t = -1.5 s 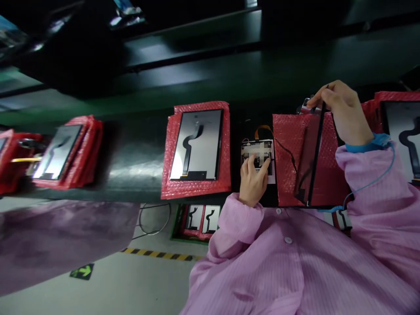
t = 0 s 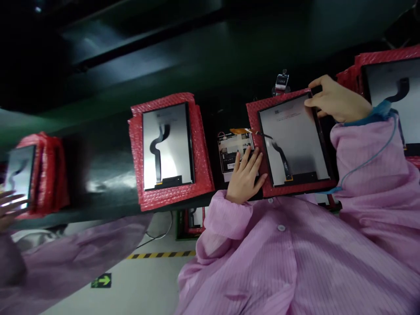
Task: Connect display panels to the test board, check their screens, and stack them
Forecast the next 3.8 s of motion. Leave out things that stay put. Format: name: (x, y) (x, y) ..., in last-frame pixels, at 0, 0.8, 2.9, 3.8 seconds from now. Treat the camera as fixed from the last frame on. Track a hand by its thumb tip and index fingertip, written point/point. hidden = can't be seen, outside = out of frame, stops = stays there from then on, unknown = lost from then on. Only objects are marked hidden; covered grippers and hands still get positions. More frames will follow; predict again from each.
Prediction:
display panel with black flex cable: (293, 143) (289, 139) (277, 140) (166, 153)
red bubble wrap sleeve: (292, 144) (292, 144) (277, 122) (169, 151)
left hand: (265, 174)/(263, 153) (252, 146)/(254, 150) (235, 165)/(239, 165) (131, 181)/(120, 172)
right hand: (304, 105)/(308, 92) (258, 149)/(263, 153) (337, 54)/(331, 47) (272, 135)/(267, 127)

